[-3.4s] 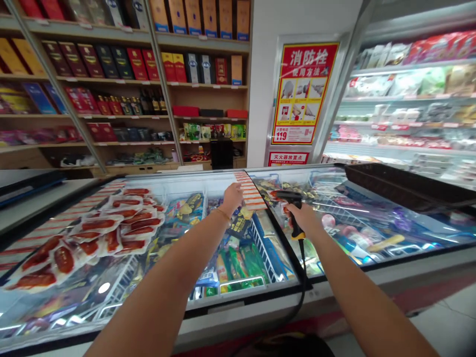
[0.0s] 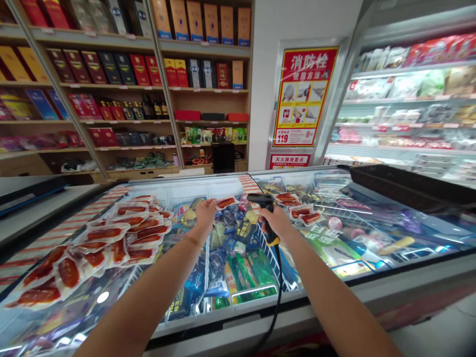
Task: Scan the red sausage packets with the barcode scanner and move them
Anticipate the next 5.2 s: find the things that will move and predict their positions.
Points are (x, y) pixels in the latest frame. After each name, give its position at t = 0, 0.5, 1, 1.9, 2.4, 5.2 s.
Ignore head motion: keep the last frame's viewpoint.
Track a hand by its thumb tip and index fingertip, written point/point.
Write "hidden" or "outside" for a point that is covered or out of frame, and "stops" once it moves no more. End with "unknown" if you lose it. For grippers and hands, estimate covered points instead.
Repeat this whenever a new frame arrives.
black and yellow barcode scanner: (266, 210) (325, 205) (302, 204) (238, 217) (237, 218) (294, 205)
red sausage packet: (225, 202) (270, 187) hidden hidden hidden hidden
left hand: (215, 201)/(217, 202) (277, 189)/(277, 186) (252, 194)/(253, 189) unknown
right hand: (258, 211)/(262, 213) (317, 205)/(320, 209) (293, 204)/(297, 207) (232, 217)/(236, 219) (230, 222)/(233, 221) (286, 207)/(288, 209)

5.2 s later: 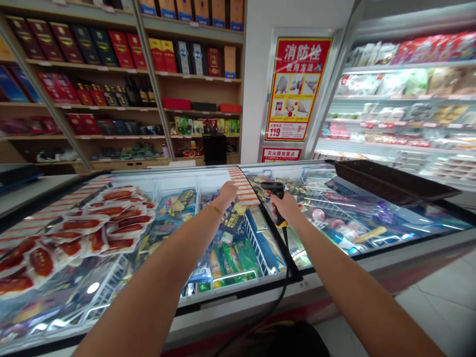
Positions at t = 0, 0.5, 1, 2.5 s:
black and yellow barcode scanner: (277, 196) (218, 206) (220, 209) (202, 219)
right hand: (269, 198)/(271, 200) (212, 208)/(216, 209) (214, 213)/(217, 211) (200, 229)/(203, 227)

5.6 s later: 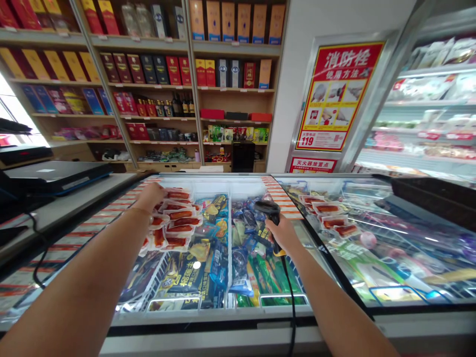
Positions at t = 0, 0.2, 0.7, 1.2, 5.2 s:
black and yellow barcode scanner: (271, 217) (270, 217) (274, 216) (262, 221) (265, 213)
red sausage packet: hidden (184, 189) (235, 196) (240, 198) hidden
left hand: (166, 190)/(163, 193) (176, 183)/(174, 185) (225, 197)/(226, 198) (230, 201)/(230, 201) (194, 191)/(188, 189)
right hand: (265, 221)/(269, 222) (265, 222)/(268, 222) (268, 223)/(271, 223) (258, 231)/(262, 232) (260, 220)/(262, 220)

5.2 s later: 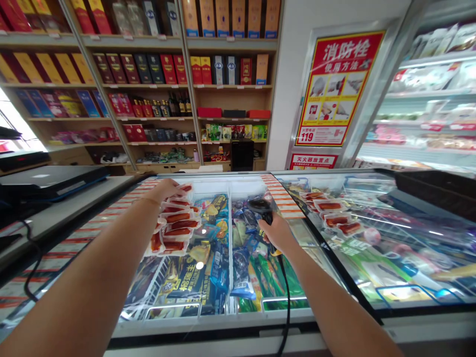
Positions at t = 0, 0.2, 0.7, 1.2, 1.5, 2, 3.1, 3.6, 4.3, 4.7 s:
black and yellow barcode scanner: (265, 213) (265, 213) (264, 214) (257, 219) (255, 220) (260, 216) (356, 206) (279, 202) (267, 213) (268, 213)
red sausage packet: (184, 188) (216, 187) (234, 193) (236, 195) (237, 195) (235, 194) hidden hidden hidden hidden
red sausage packet: hidden hidden hidden hidden hidden hidden hidden hidden (178, 202) (214, 194)
left hand: (192, 192)/(185, 191) (220, 192)/(214, 192) (234, 197)/(232, 197) (231, 195)/(233, 196) (232, 196)/(235, 196) (232, 196)/(234, 196) (296, 189)/(297, 187) (201, 198)/(198, 196) (169, 196)/(167, 197) (202, 192)/(201, 193)
right hand: (260, 220)/(263, 221) (261, 222)/(264, 221) (260, 224)/(263, 222) (255, 229)/(258, 229) (255, 231)/(257, 231) (258, 228)/(261, 227) (345, 208)/(348, 211) (273, 207)/(276, 209) (262, 220)/(265, 219) (262, 221)/(265, 220)

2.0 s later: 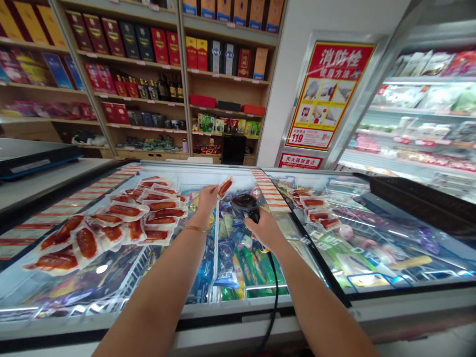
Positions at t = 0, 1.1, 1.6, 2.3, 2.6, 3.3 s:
black and yellow barcode scanner: (249, 208) (337, 204) (269, 196) (256, 206) (257, 206) (241, 214)
red sausage packet: hidden hidden hidden (163, 189) (203, 183) (225, 193)
left hand: (221, 187)/(223, 189) (285, 185)/(286, 184) (188, 188)/(185, 185) (153, 183)/(151, 184) (190, 181)/(190, 182) (214, 194)/(213, 196)
right hand: (247, 220)/(249, 219) (327, 205)/(330, 209) (262, 200)/(265, 203) (250, 213)/(254, 212) (251, 214)/(253, 213) (239, 224)/(241, 224)

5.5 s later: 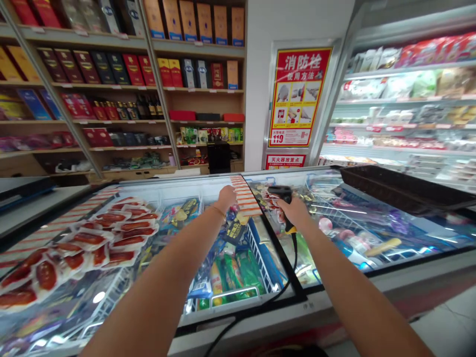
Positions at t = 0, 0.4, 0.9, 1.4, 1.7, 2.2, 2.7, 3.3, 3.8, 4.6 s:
black and yellow barcode scanner: (284, 199) (235, 207) (228, 217) (225, 217) (225, 216) (214, 221) (206, 232) (207, 230) (257, 206) (308, 203)
red sausage packet: hidden hidden hidden hidden (153, 196) (184, 207) (193, 213) (193, 213) (223, 201) (263, 185)
left hand: (236, 194)/(236, 192) (166, 207)/(168, 201) (129, 214)/(138, 207) (146, 208)/(148, 209) (151, 189)/(151, 190) (181, 199)/(182, 199) (192, 205)/(195, 205) (192, 204)/(195, 204) (222, 197)/(225, 194) (261, 185)/(264, 179)
right hand: (277, 202)/(279, 205) (229, 211)/(232, 214) (222, 223)/(225, 223) (220, 224)/(224, 224) (221, 224)/(223, 224) (213, 234)/(217, 233) (210, 245)/(211, 243) (211, 244)/(212, 242) (254, 214)/(257, 215) (301, 206)/(304, 210)

